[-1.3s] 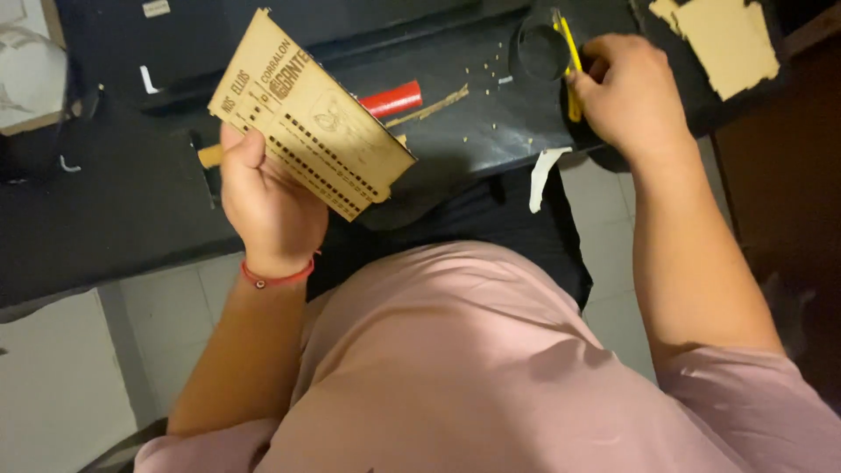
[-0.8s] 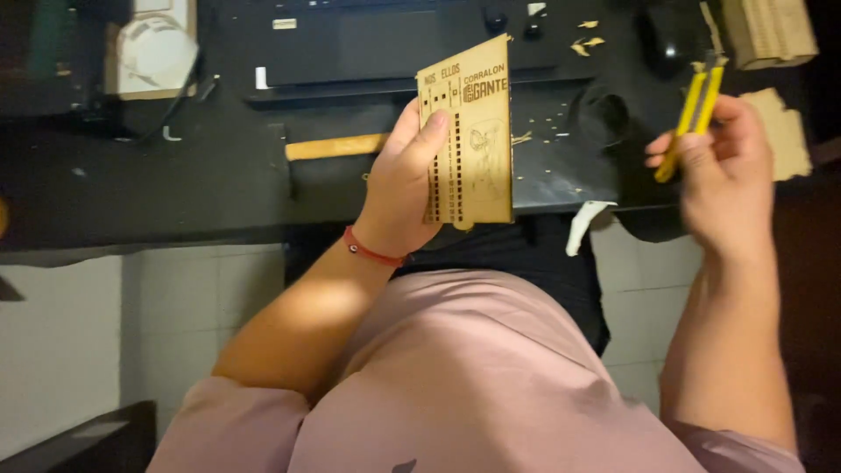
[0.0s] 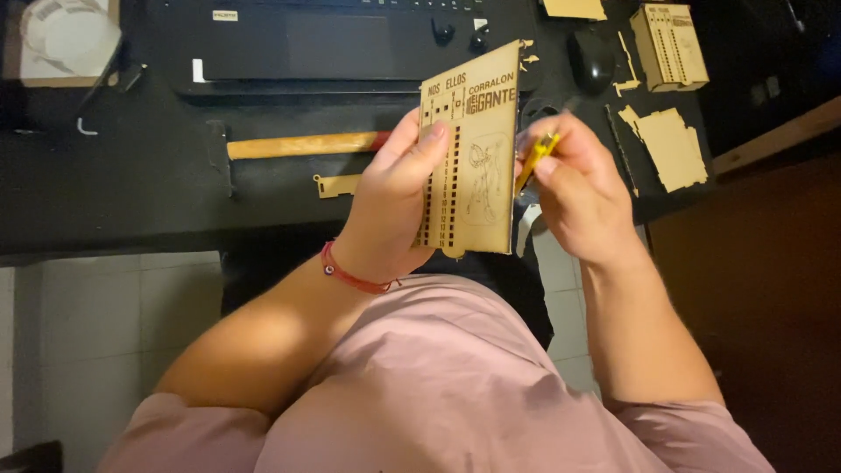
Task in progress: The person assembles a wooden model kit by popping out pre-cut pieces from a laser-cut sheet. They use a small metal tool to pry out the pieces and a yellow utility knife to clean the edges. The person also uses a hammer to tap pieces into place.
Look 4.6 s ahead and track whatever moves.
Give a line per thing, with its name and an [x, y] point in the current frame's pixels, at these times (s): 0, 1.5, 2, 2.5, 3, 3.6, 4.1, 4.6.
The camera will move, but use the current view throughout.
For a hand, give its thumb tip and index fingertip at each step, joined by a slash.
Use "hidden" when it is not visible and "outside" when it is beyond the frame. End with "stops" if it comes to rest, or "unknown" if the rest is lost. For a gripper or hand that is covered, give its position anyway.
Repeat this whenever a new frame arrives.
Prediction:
yellow utility knife: [541, 152] [529, 144] [529, 152] [534, 137] [538, 167] [538, 160] [528, 254] [537, 179]
left hand: [443, 128]/[470, 112] [441, 134]/[455, 111] stops
right hand: [542, 162]/[525, 151] [526, 155]/[494, 130] [525, 176]/[494, 146] [530, 158]/[495, 142] [530, 196]/[501, 176] [527, 185]/[496, 162] [529, 261]/[504, 254] [531, 202]/[502, 180]

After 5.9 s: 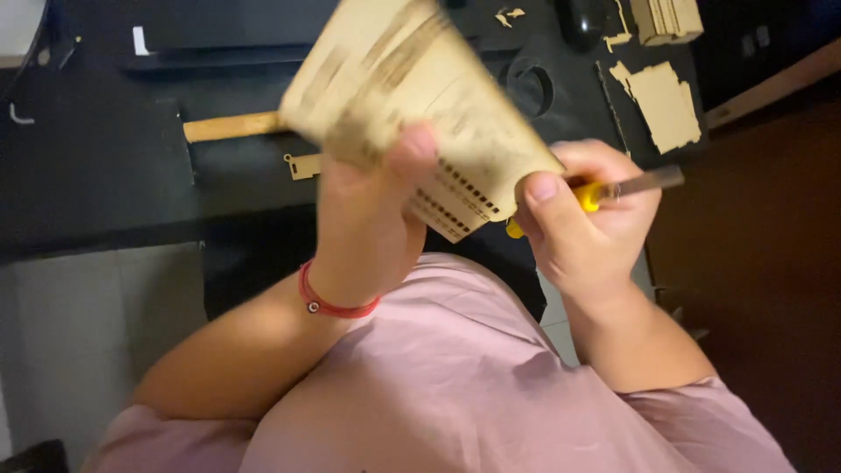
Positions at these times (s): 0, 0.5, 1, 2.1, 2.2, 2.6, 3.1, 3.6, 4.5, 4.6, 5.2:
engraved wooden scoreboard panel: [423, 116] [564, 115] [568, 101] [577, 107] [576, 108] [576, 107] [580, 106] [584, 107] [585, 109] [579, 109] [547, 125]
yellow utility knife: [591, 197] [660, 202] [654, 200] [676, 221] [674, 227] [677, 222] [687, 220] [680, 235] [682, 240] [700, 229] [700, 185]
left hand: [427, 135]/[419, 84] [558, 137]/[590, 154] [559, 137]/[591, 165] [575, 155]/[580, 201] [573, 155]/[576, 203] [577, 154]/[578, 201] [581, 159]/[576, 203] [582, 164]/[574, 214] [581, 161]/[577, 207] [577, 162]/[588, 197] [550, 162]/[572, 183]
right hand: [546, 181]/[548, 181] [616, 249]/[635, 168] [609, 231]/[602, 149] [619, 247]/[589, 183] [626, 248]/[584, 194] [626, 248]/[629, 147] [625, 211]/[635, 155] [625, 202]/[644, 133] [716, 277]/[654, 113] [700, 252]/[658, 123] [673, 181]/[658, 148]

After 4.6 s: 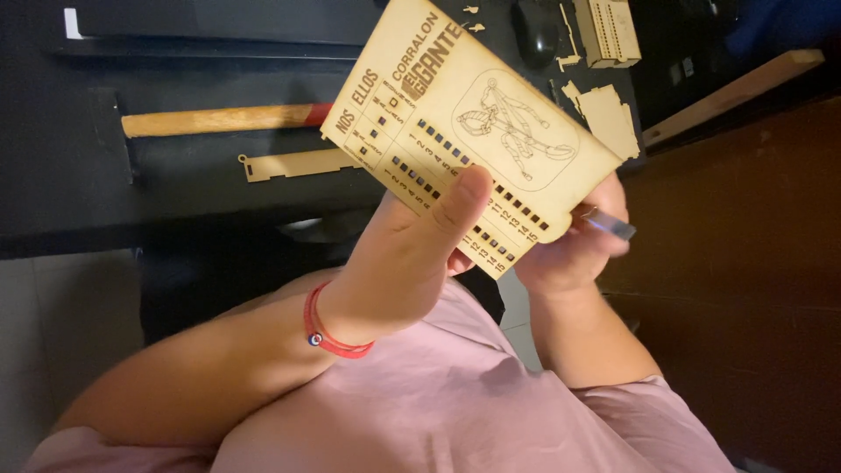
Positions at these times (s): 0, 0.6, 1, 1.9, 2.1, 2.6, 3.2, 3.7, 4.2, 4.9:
engraved wooden scoreboard panel: [467, 131] [444, 151] [364, 190] [428, 183] [427, 182] [431, 182] [432, 182] [430, 177] [423, 175] [354, 153]
yellow utility knife: [591, 218] [581, 181] [509, 212] [540, 228] [542, 228] [546, 228] [546, 217] [548, 218] [512, 257] [486, 220]
left hand: [476, 177]/[495, 209] [453, 182]/[479, 200] [407, 225]/[427, 190] [422, 229]/[460, 251] [422, 231]/[461, 250] [421, 226]/[458, 248] [423, 223]/[454, 247] [421, 219]/[453, 238] [417, 215]/[444, 238] [388, 195]/[406, 214]
right hand: [597, 237]/[534, 137] [560, 181]/[540, 157] [530, 258]/[475, 240] [544, 280]/[477, 246] [546, 281]/[481, 238] [532, 280]/[480, 234] [537, 281]/[483, 226] [573, 237]/[480, 213] [551, 245]/[470, 229] [528, 234]/[450, 231]

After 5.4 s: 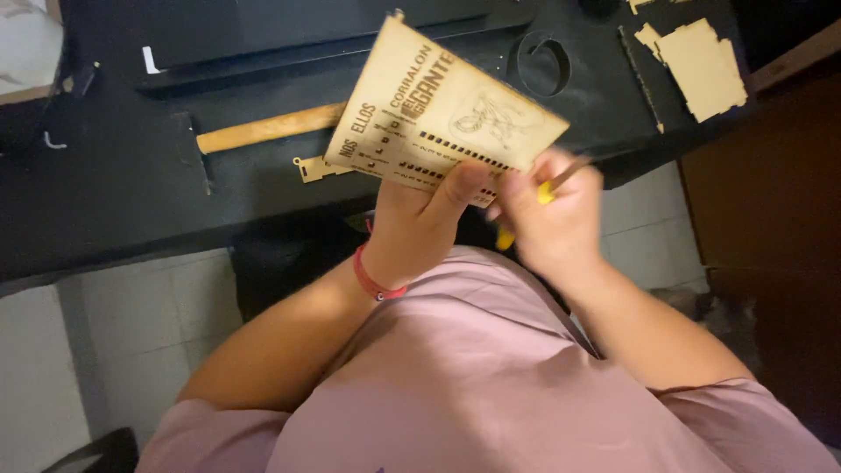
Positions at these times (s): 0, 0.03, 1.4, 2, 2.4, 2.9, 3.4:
engraved wooden scoreboard panel: [436, 121] [438, 112] [658, 102] [584, 81] [574, 77] stops
yellow utility knife: [541, 196] [530, 203] [691, 181] [641, 105] [441, 190] [390, 144] hidden
narrow notched wooden strip: [328, 167] [328, 167] [328, 167] [373, 110] [288, 122] [221, 138] [551, 95]
left hand: [493, 159]/[498, 168] [495, 159]/[499, 174] [519, 219]/[521, 233] [350, 159]/[347, 141] [313, 157]/[305, 151] [295, 175]/[293, 137] [478, 132]/[468, 68]
right hand: [514, 160]/[519, 191] [502, 168]/[507, 198] [668, 144]/[685, 114] [611, 110]/[628, 86] [468, 195]/[438, 178] [395, 145]/[375, 100] [597, 119]/[620, 81]

